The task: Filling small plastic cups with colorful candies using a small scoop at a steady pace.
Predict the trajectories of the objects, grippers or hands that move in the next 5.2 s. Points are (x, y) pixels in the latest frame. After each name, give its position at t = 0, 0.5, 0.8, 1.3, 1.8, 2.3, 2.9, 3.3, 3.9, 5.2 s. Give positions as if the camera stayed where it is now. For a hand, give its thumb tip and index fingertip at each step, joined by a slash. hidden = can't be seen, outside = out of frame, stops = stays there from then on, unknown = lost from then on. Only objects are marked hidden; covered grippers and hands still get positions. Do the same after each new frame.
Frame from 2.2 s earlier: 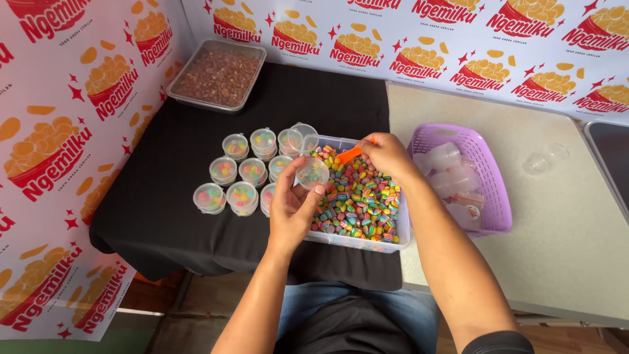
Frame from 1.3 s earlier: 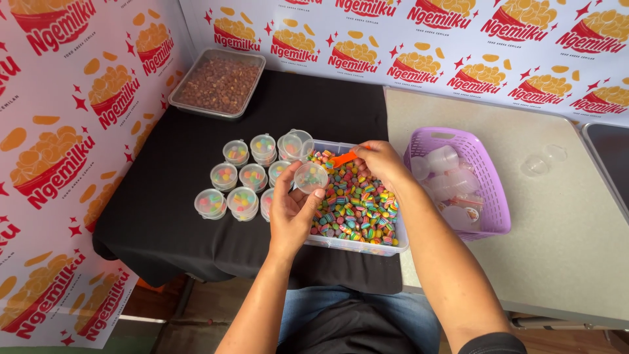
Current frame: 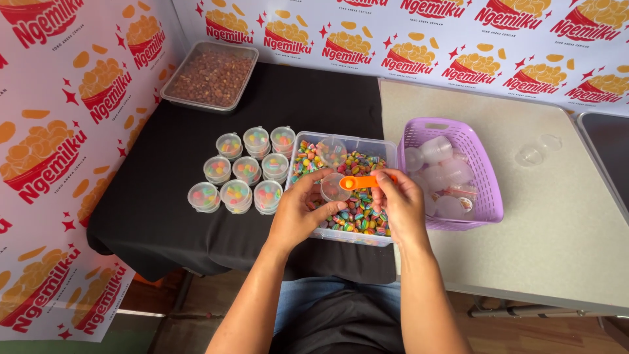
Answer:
small clear plastic cup with hinged lid: (334, 188) (335, 188) (335, 189) (336, 189) (334, 186) (324, 179) (322, 178) (322, 179) (322, 179) (327, 182)
small orange scoop: (361, 182) (356, 188) (355, 190) (353, 191) (375, 179) (393, 184) (401, 184) (374, 182) stops
left hand: (344, 208)/(330, 170) (346, 211)/(333, 174) (346, 211)/(333, 174) (345, 209)/(332, 173) (343, 205)/(328, 168) (334, 197)/(315, 162) (331, 194)/(313, 161) (332, 197)/(314, 162) (331, 199)/(312, 163) (336, 203)/(319, 164)
right hand: (379, 175)/(373, 171) (376, 182)/(369, 179) (373, 184)/(366, 180) (373, 187)/(366, 182) (395, 183)/(392, 175) (404, 188)/(409, 179) (398, 186)/(402, 178) (371, 183)/(375, 176) (367, 178)/(367, 175) (392, 182)/(386, 174)

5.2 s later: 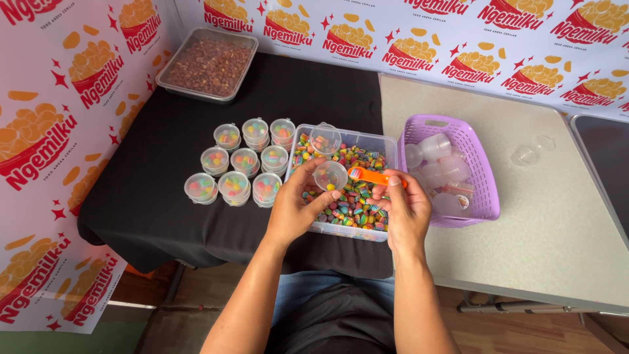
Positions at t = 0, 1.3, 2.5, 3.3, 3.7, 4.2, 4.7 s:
small clear plastic cup with hinged lid: (330, 177) (336, 183) (337, 184) (317, 169) stops
small orange scoop: (371, 177) (350, 187) (348, 191) (379, 168) (371, 170) (360, 151) (357, 159)
left hand: (340, 198)/(323, 158) (346, 203)/(334, 164) (347, 204)/(335, 165) (325, 184)/(308, 152) (333, 188)/(313, 148) stops
right hand: (395, 178)/(389, 171) (367, 191)/(363, 178) (361, 196)/(356, 186) (391, 181)/(394, 165) (380, 180)/(383, 165) (371, 156)/(365, 144) (366, 158)/(358, 153)

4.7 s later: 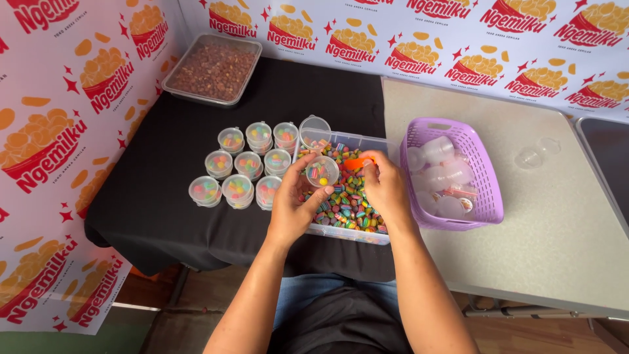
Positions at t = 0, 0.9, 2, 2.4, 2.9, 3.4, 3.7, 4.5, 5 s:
small clear plastic cup with hinged lid: (322, 172) (322, 172) (316, 170) (319, 172) (330, 180) (336, 184) stops
small orange scoop: (359, 163) (357, 160) (347, 154) (358, 154) (376, 173) (368, 180) (365, 180) (359, 185) (358, 186)
left hand: (333, 190)/(312, 151) (334, 190)/(313, 150) (327, 185)/(305, 150) (331, 189)/(308, 152) (339, 199)/(326, 162) (342, 203)/(331, 164) stops
right hand: (367, 162)/(360, 157) (374, 154)/(363, 152) (355, 147)/(348, 146) (374, 147)/(364, 145) (399, 172)/(391, 166) (391, 179)/(384, 172) (387, 179)/(380, 173) (377, 184)/(371, 176) (375, 187)/(368, 179)

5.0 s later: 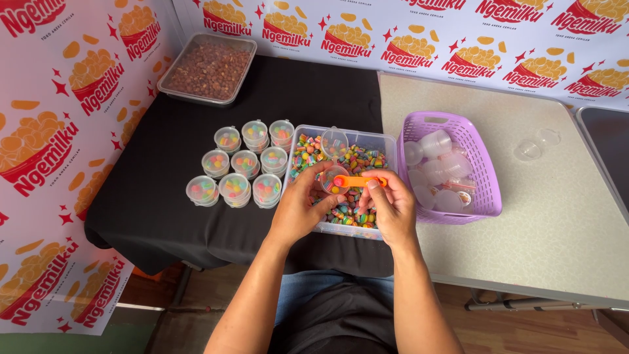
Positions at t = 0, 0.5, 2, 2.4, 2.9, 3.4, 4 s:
small clear plastic cup with hinged lid: (335, 180) (334, 180) (314, 165) stops
small orange scoop: (356, 181) (355, 181) (360, 155) (381, 155) (371, 181) (370, 177) (375, 176)
left hand: (342, 201)/(331, 162) (342, 200)/(331, 160) (323, 183)/(304, 148) stops
right hand: (373, 182)/(365, 174) (369, 187)/(362, 179) (371, 152)/(363, 148) (396, 148)/(386, 145) (382, 174)/(371, 169) (376, 174)/(368, 169) (384, 170)/(378, 166)

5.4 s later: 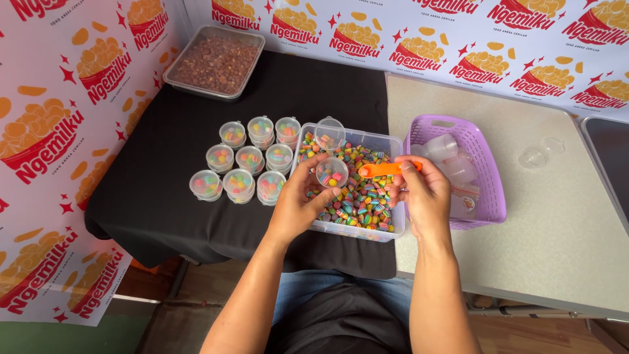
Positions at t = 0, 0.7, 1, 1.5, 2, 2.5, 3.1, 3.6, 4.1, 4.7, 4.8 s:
small clear plastic cup with hinged lid: (332, 173) (336, 179) (337, 179) (337, 179) (337, 178) (317, 164) (320, 165) stops
small orange scoop: (383, 169) (355, 171) (354, 172) (353, 172) (360, 170) (380, 143) (367, 150) (375, 166) stops
left hand: (341, 194)/(325, 155) (345, 200)/(334, 160) (345, 201)/(334, 161) (344, 200)/(334, 161) (343, 199)/(332, 159) (323, 179)/(307, 148) (330, 183)/(312, 147) (329, 182)/(309, 144) (332, 182)/(312, 144) stops
right hand: (406, 164)/(397, 158) (370, 169)/(363, 163) (369, 170)/(361, 165) (368, 173)/(359, 166) (376, 173)/(366, 166) (396, 144)/(389, 136) (379, 142)/(370, 138) (386, 157)/(378, 156) (383, 163)/(375, 162) (391, 160)/(382, 157) (390, 161)/(382, 159)

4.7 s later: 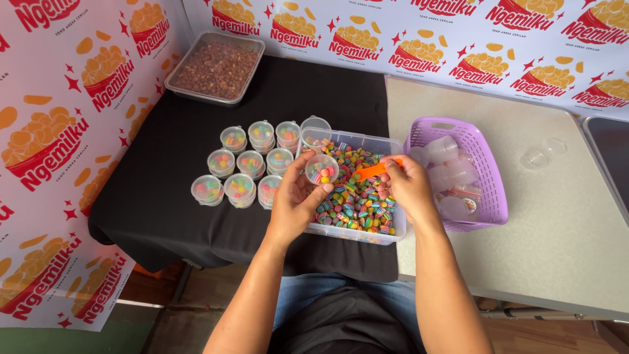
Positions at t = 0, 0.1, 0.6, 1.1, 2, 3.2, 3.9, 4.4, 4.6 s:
small clear plastic cup with hinged lid: (322, 170) (323, 171) (331, 177) (336, 183) (337, 182) (335, 181) (353, 189) (352, 189) (355, 194)
small orange scoop: (374, 170) (373, 171) (380, 166) (354, 170) (348, 172) (365, 182) (371, 204) stops
left hand: (330, 187)/(311, 150) (332, 188)/(314, 151) (338, 198)/(323, 160) (345, 205)/(333, 164) (342, 205)/(331, 167) (341, 201)/(330, 163) (358, 212)/(351, 174) (357, 207)/(347, 173) (362, 215)/(352, 171)
right hand: (389, 162)/(381, 160) (388, 164)/(381, 161) (400, 158)/(390, 155) (373, 162)/(363, 157) (363, 168)/(353, 163) (372, 193)/(359, 183) (375, 202)/(371, 171) (354, 205)/(357, 182) (351, 206)/(357, 186)

